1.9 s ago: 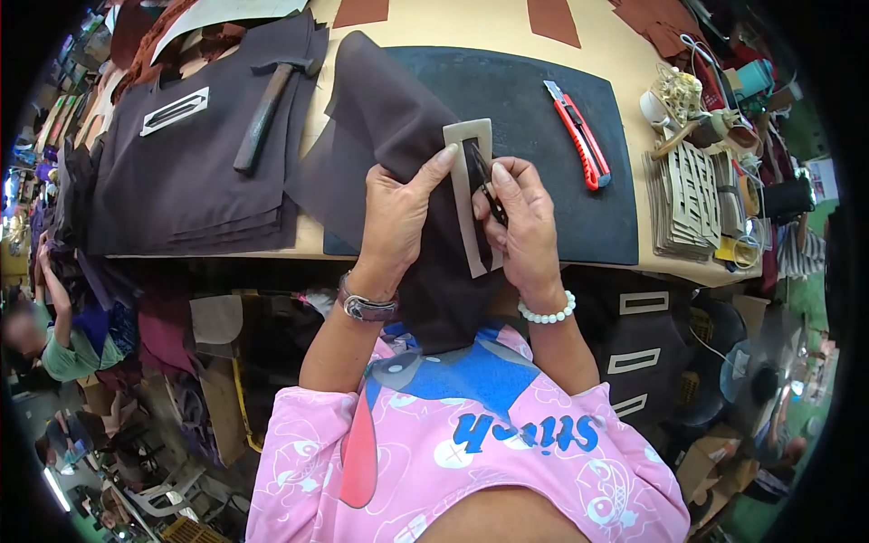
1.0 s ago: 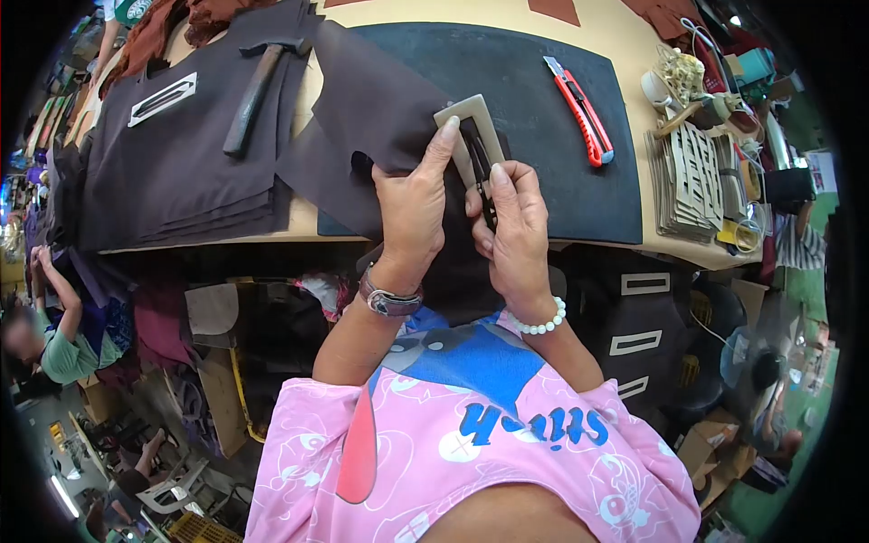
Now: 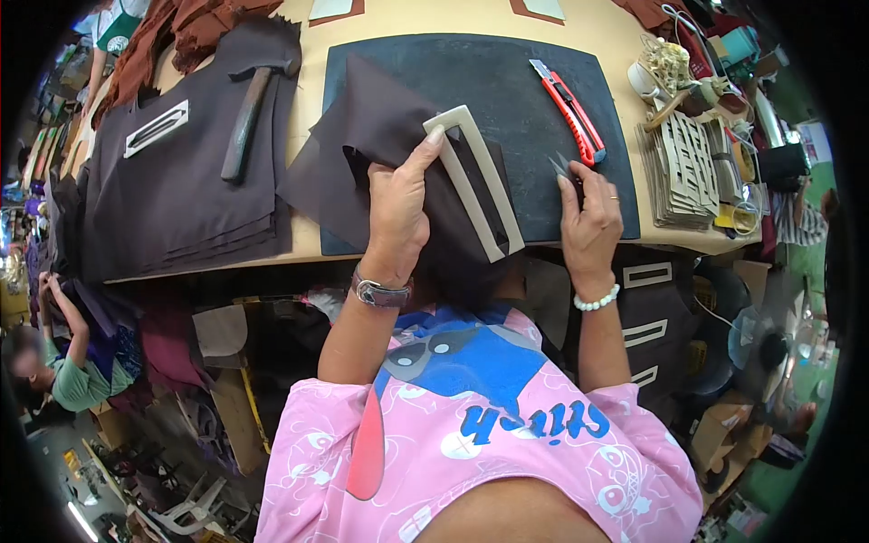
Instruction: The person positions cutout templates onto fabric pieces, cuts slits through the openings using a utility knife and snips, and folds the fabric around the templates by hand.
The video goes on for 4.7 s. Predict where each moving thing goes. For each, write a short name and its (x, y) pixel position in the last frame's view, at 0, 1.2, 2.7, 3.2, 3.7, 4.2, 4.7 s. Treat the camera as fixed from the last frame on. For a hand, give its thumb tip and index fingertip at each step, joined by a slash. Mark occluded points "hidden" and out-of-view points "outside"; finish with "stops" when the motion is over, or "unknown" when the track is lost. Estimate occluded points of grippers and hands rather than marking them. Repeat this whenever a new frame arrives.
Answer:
dark fabric piece with slotted template: (421, 170) (389, 153) (434, 221) (410, 228) (388, 229) (399, 223) (336, 76)
black thread snips: (568, 176) (576, 203) stops
left hand: (438, 133)/(432, 124) (405, 123)/(405, 111) (432, 206)/(448, 194) (420, 205)/(419, 192) (377, 204)/(369, 177) (387, 215)/(374, 204) (381, 113)/(394, 73)
right hand: (564, 179)/(575, 167) (467, 172)/(468, 139) (516, 224)/(511, 193) (446, 189)/(457, 138) (393, 187)/(404, 125) (361, 165)/(368, 146) (478, 11)/(487, 1)

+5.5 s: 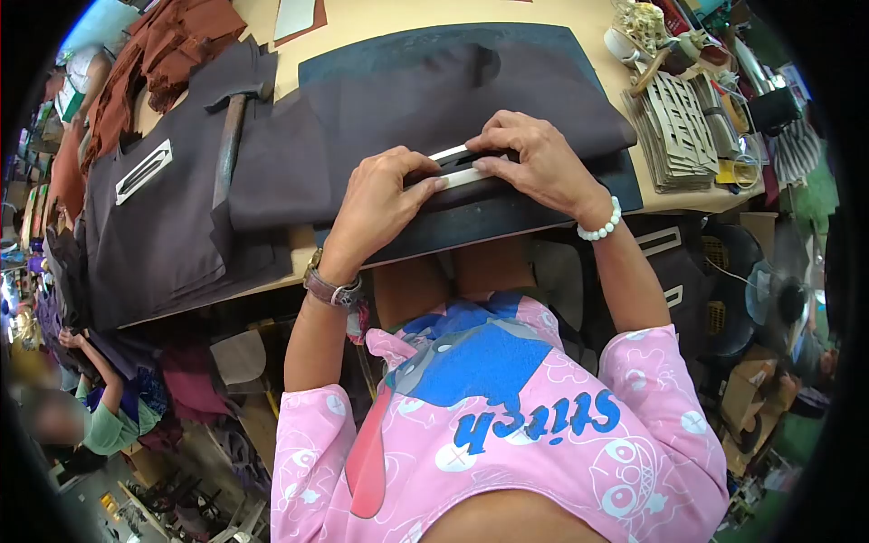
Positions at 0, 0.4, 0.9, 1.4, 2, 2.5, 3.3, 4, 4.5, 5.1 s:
dark fabric piece with slotted template: (428, 125) (431, 125) (425, 135) (389, 152) (384, 141) (351, 127) (161, 14) (158, 199) (165, 219) (177, 204)
left hand: (441, 182)/(432, 169) (428, 191)/(436, 178) (423, 195)/(424, 181) (374, 213)/(368, 201) (359, 224)/(351, 204) (300, 89)/(302, 74) unknown
right hand: (484, 165)/(477, 148) (493, 186)/(484, 169) (448, 175)/(452, 125) (401, 189)/(395, 133) (377, 214)/(367, 134) (324, 61)/(301, 29) unknown

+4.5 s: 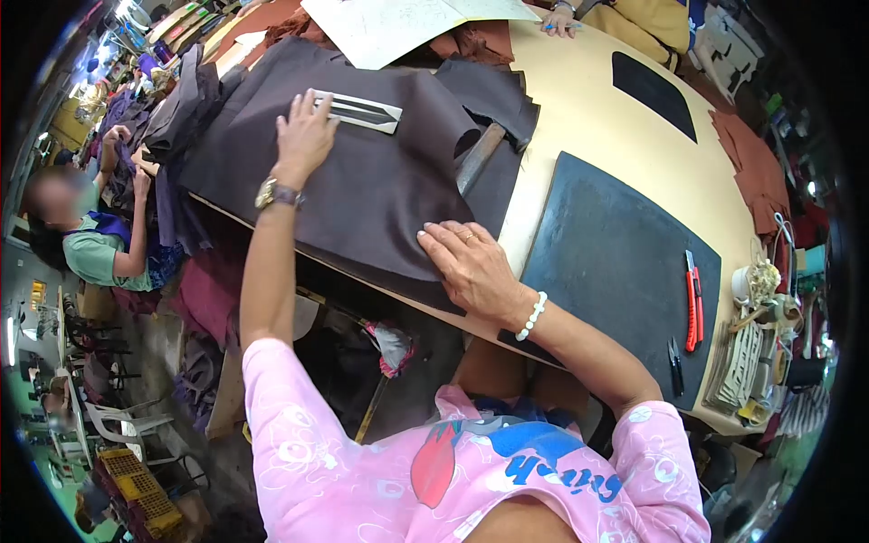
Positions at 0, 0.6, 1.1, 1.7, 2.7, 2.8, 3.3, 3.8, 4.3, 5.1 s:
dark fabric piece with slotted template: (360, 163) (378, 162) (356, 165) (348, 169) (359, 146) (351, 141) (355, 141) (360, 143) (372, 140) (372, 140)
hammer: (479, 155) hidden hidden (542, 127) (453, 158) stops
left hand: (334, 120)/(328, 94) (349, 107)/(360, 91) (333, 102)/(354, 86) (392, 111)/(379, 81) (428, 140)/(423, 113) (428, 140)/(425, 113) unknown
right hand: (441, 265)/(427, 235) (510, 173)/(508, 170) (460, 160)/(497, 145) (534, 106)/(559, 89) (498, 117)/(520, 100) (493, 110)/(502, 90) (498, 115)/(512, 102) (481, 110)/(474, 88) (493, 112)/(507, 101) (663, 486)/(667, 483)

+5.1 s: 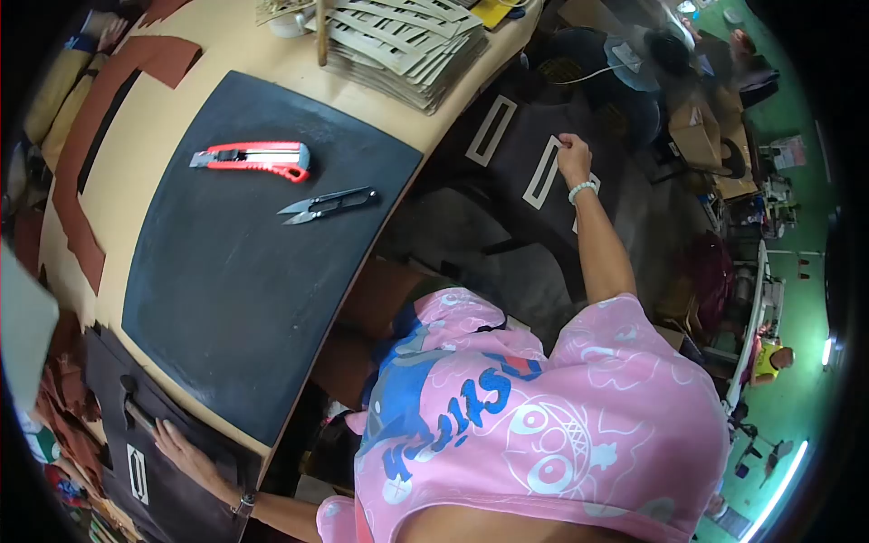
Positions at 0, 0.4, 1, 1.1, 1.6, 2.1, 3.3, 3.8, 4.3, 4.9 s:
dark fabric piece with slotted template: (597, 224) (593, 227) (596, 225) (603, 221) (594, 215) (594, 202) (518, 211) (309, 425) (207, 387) (209, 358)
left hand: (172, 427)/(156, 422) (183, 411)/(160, 417) (183, 411)/(160, 416) (182, 411)/(160, 418) (553, 204)/(570, 184) (538, 201)/(549, 189) (531, 269)/(517, 232) (238, 438)/(206, 449) (97, 262)/(90, 246) (295, 324)/(235, 309)
right hand: (563, 145)/(563, 137) (568, 159)/(583, 152) (654, 168)/(651, 159) (661, 162)/(657, 152) (625, 173)/(627, 159) (626, 205)/(634, 194) (557, 131)/(549, 82) (398, 375)/(406, 340) (309, 291)/(319, 275) (290, 216)/(305, 209)

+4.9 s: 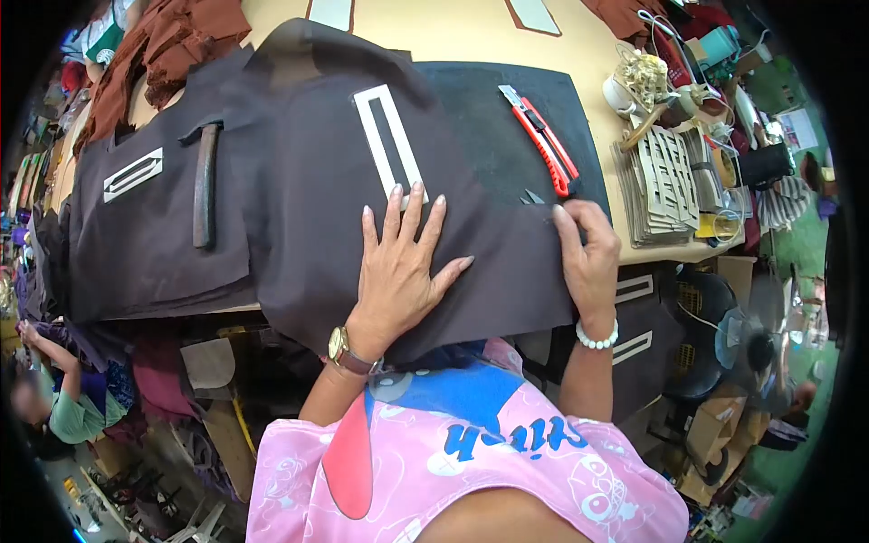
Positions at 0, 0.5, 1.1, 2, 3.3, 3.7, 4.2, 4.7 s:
dark fabric piece with slotted template: (380, 197) (392, 211) (420, 194) (390, 195) (390, 195) (390, 195) (390, 195) (414, 191)
black thread snips: (535, 198) (609, 211) (566, 216) (559, 209) stops
red utility knife: (542, 141) (542, 141) (542, 141) (447, 148) (420, 124) (447, 158) (486, 216) (540, 104)
left hand: (461, 261)/(439, 199) (541, 290)/(545, 236) (422, 100)/(406, 68) (439, 193)/(383, 119) (443, 199)/(382, 124) (442, 201)/(382, 124) (434, 192)/(380, 119) (296, 131)/(277, 120)
right hand: (559, 211)/(564, 217) (627, 230)/(626, 222) (584, 233)/(586, 222) (455, 172)/(455, 130) (444, 136)/(435, 122) (466, 179)/(450, 144) (509, 252)/(498, 203) (556, 114)/(567, 111)

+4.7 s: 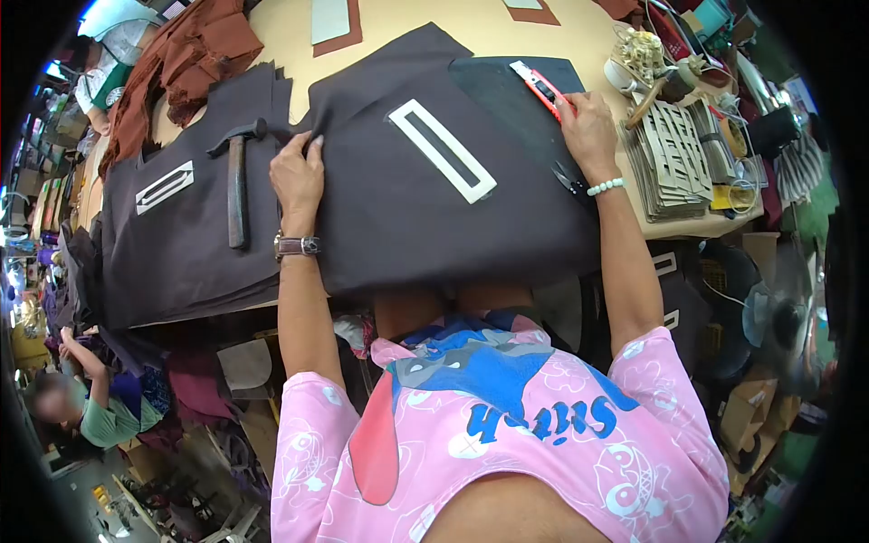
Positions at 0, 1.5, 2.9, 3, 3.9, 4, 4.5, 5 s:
dark fabric piece with slotted template: (434, 183) (419, 200) (443, 201) (443, 200) (449, 210) (453, 209) (450, 219) (425, 213)
black thread snips: (570, 182) (456, 180) (456, 207) (457, 206) (583, 174) (580, 175) (584, 183) (584, 183)
red utility knife: (543, 91) (553, 109) stops
left hand: (319, 135)/(301, 127) (407, 151)/(407, 144) (417, 164)/(416, 159) (421, 170)/(420, 163) (430, 161)/(430, 154) (439, 163)/(439, 156) (455, 180)/(455, 164) (391, 149)/(383, 133)
right hand: (559, 98)/(570, 94) (458, 161)/(456, 166) (469, 184)/(467, 198) (468, 180)/(469, 192) (575, 169)/(585, 163) (578, 176)/(585, 163) (471, 182)/(474, 170) (475, 215)/(465, 189)

